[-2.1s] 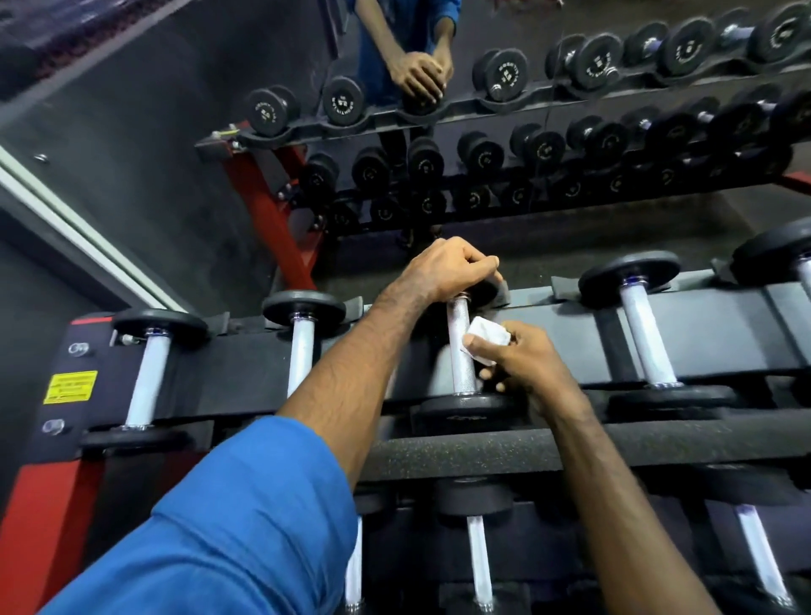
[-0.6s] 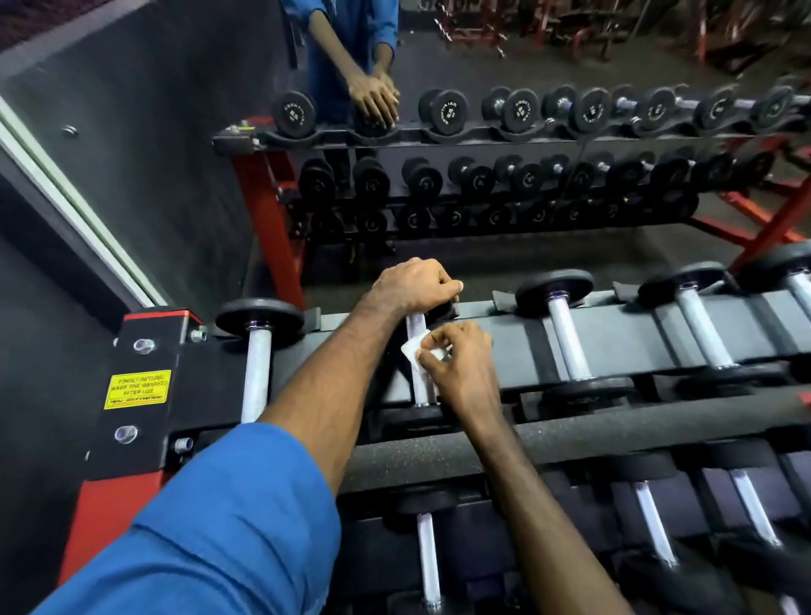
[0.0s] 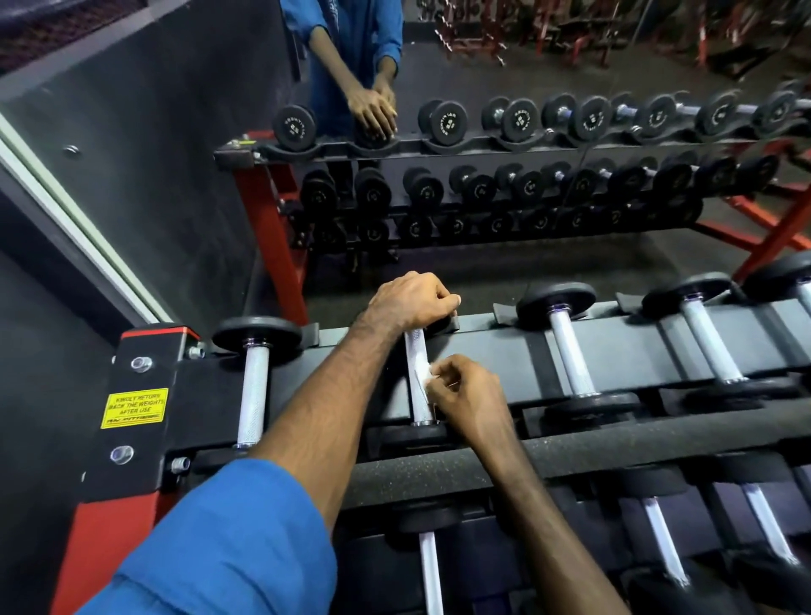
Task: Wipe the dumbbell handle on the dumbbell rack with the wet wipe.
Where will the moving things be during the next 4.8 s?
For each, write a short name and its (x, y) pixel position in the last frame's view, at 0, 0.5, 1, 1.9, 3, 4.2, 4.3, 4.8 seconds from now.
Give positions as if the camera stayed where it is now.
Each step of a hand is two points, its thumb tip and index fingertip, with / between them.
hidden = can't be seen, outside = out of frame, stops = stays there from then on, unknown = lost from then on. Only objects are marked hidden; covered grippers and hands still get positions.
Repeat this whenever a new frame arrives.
white wet wipe: (424, 378) (421, 363) (423, 361) (405, 373) (412, 346) (403, 366) (403, 382) (404, 366)
right hand: (435, 383)/(432, 375) (424, 368)/(431, 360) (427, 363)/(427, 356) (424, 369)/(413, 370) (405, 347)/(427, 345) (422, 372)/(405, 365) (420, 385)/(406, 380) (427, 375)/(409, 363)

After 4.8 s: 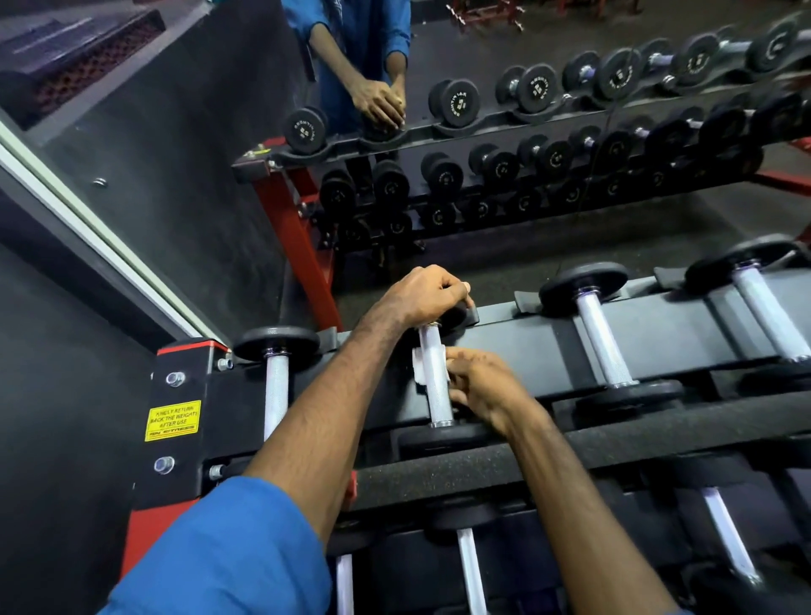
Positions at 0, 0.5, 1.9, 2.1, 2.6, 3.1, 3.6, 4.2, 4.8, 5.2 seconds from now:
white wet wipe: (422, 365) (431, 400) (442, 351) (419, 357) (426, 376) (434, 396) (368, 366) (282, 422) (264, 384) (266, 377)
left hand: (465, 285)/(469, 308) (460, 284)/(466, 308) (462, 284)/(467, 305) (465, 284)/(469, 305) (463, 285)/(469, 305) (459, 284)/(465, 302) (322, 298)/(325, 299) (305, 319)/(320, 334) stops
right hand: (447, 372)/(427, 361) (451, 400)/(435, 397) (448, 358)/(427, 355) (405, 368)/(409, 362) (413, 355)/(416, 356) (430, 395)/(444, 402) (373, 366)/(372, 369) (282, 427)/(278, 420) (262, 385)/(275, 384) (271, 383)/(275, 383)

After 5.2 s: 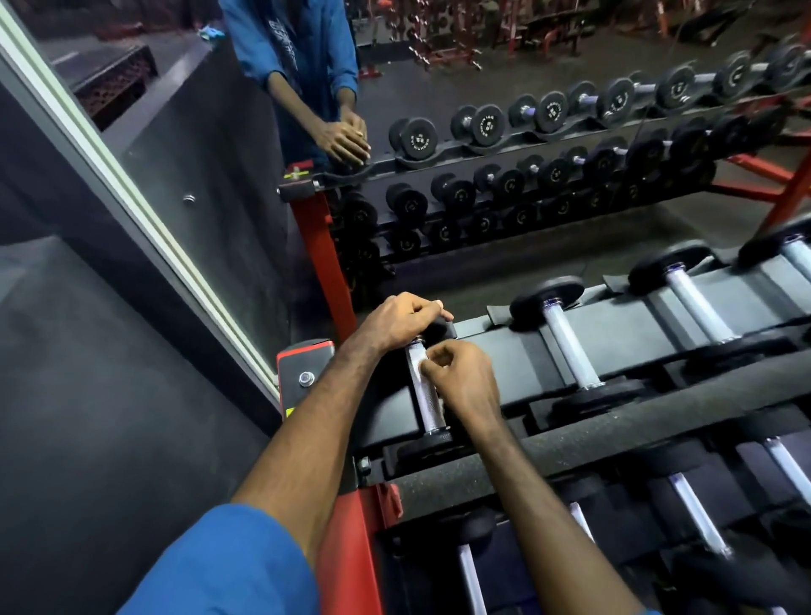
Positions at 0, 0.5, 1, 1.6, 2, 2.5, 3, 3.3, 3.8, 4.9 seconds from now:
white wet wipe: (419, 361) (432, 375) (413, 382) (417, 395) (419, 402) (435, 376) (418, 363) (418, 359) (423, 381) (423, 403)
right hand: (426, 366)/(428, 366) (439, 381)/(436, 391) (418, 372)/(414, 382) (409, 390)/(407, 391) (411, 397)/(411, 398) (436, 389)/(422, 385) (414, 362)/(427, 353) (415, 357)/(427, 351) (425, 385)/(439, 382) (440, 409)/(427, 404)

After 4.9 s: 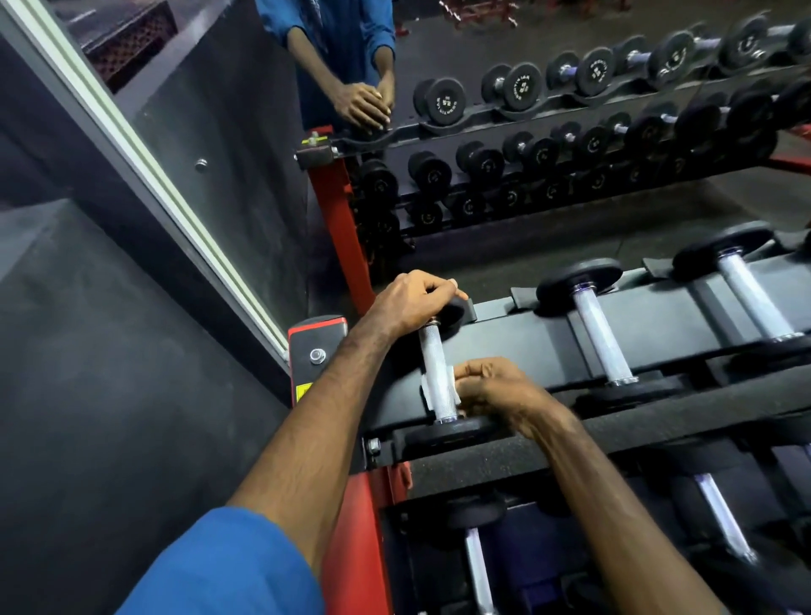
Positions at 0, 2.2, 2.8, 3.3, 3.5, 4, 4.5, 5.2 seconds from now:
white wet wipe: (437, 388) hidden (439, 358) (517, 394) (564, 489) (529, 585) (489, 564) (490, 575)
left hand: (456, 279)/(470, 297) (445, 282)/(456, 295) (450, 285)/(463, 295) (452, 275)/(449, 279) (448, 305)/(450, 295) (504, 506)/(507, 500) (519, 512)/(505, 503) (509, 499)/(503, 490)
right hand: (454, 395)/(441, 390) (427, 378)/(417, 383) (455, 364)/(429, 364) (533, 404)/(518, 384) (582, 495)/(567, 476) (529, 585)/(521, 565) (492, 569)/(484, 564) (494, 592)/(494, 593)

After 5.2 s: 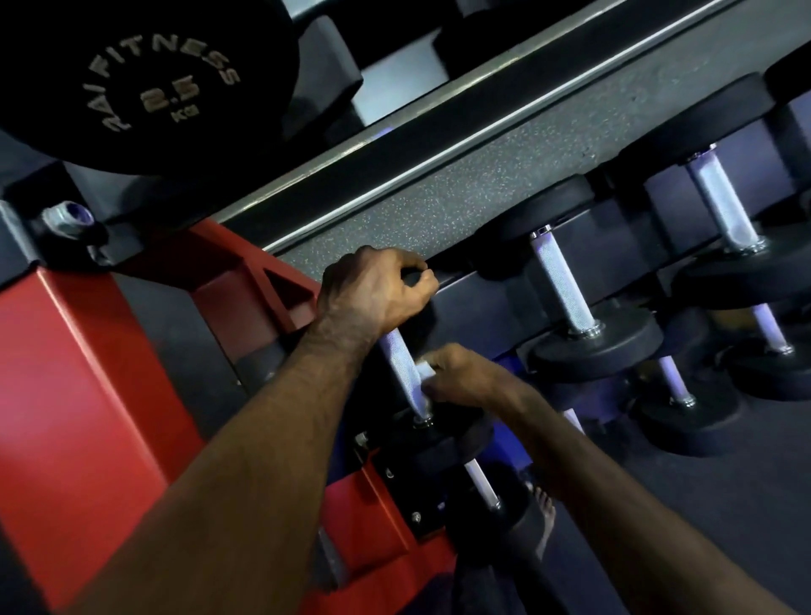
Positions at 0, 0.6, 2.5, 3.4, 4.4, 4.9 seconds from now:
white wet wipe: (424, 372) (411, 354) (414, 363) (419, 389) (401, 360) (396, 375)
right hand: (433, 389)/(431, 390) (418, 357)/(408, 367) (427, 368)/(413, 371) (425, 383)/(431, 380) (387, 377)/(413, 371) (378, 383)/(404, 370)

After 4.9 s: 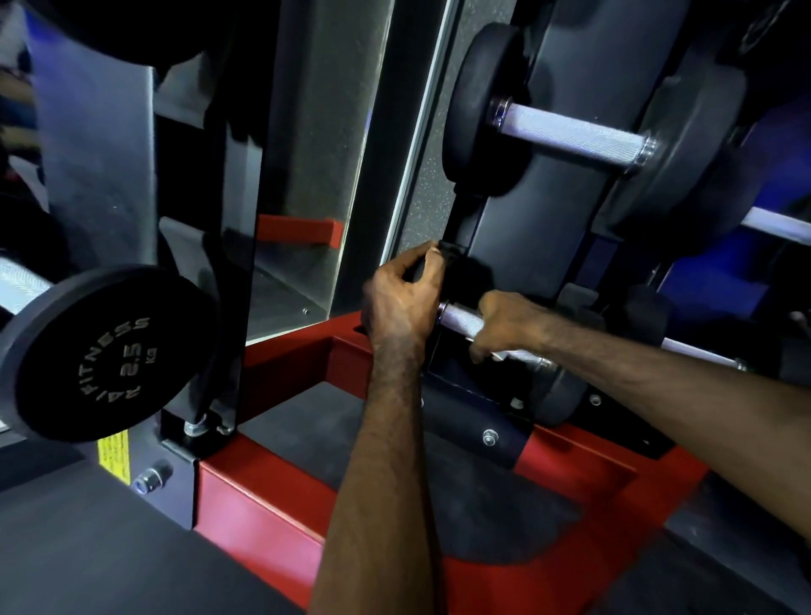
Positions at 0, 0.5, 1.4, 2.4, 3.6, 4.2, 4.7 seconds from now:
white wet wipe: (487, 345) (474, 342) (486, 345) (474, 335) (531, 218) (575, 114) (584, 127)
left hand: (434, 248)/(436, 240) (433, 250)/(435, 242) (435, 250)/(436, 243) (433, 247)/(434, 237) (438, 245)/(429, 220) outside/(519, 26) (505, 2)/(515, 17)
right hand: (477, 361)/(489, 337) (463, 345)/(467, 331) (480, 353)/(488, 334) (484, 341)/(476, 323) (535, 228)/(540, 223) (578, 139)/(578, 64) (610, 122)/(584, 105)

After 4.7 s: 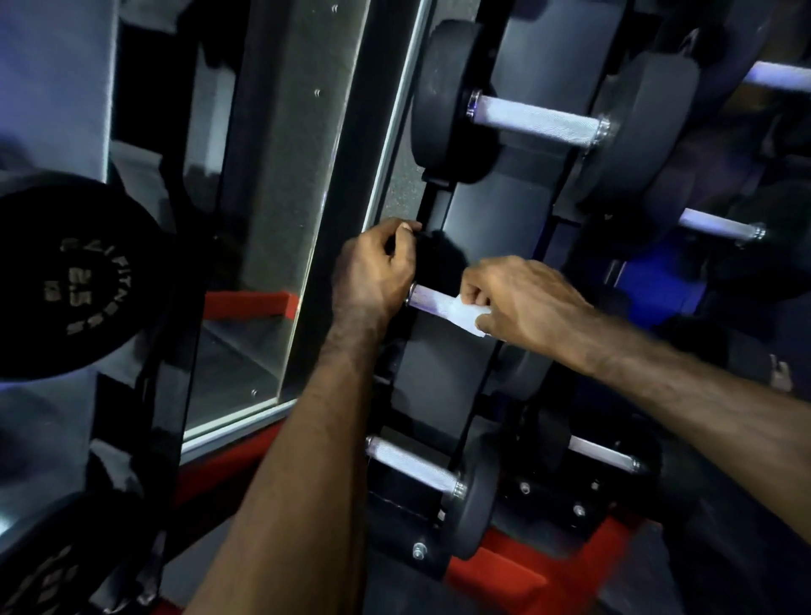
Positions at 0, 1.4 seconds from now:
white wet wipe: (469, 316) (462, 297)
right hand: (488, 313)/(467, 300) (486, 290)/(456, 308)

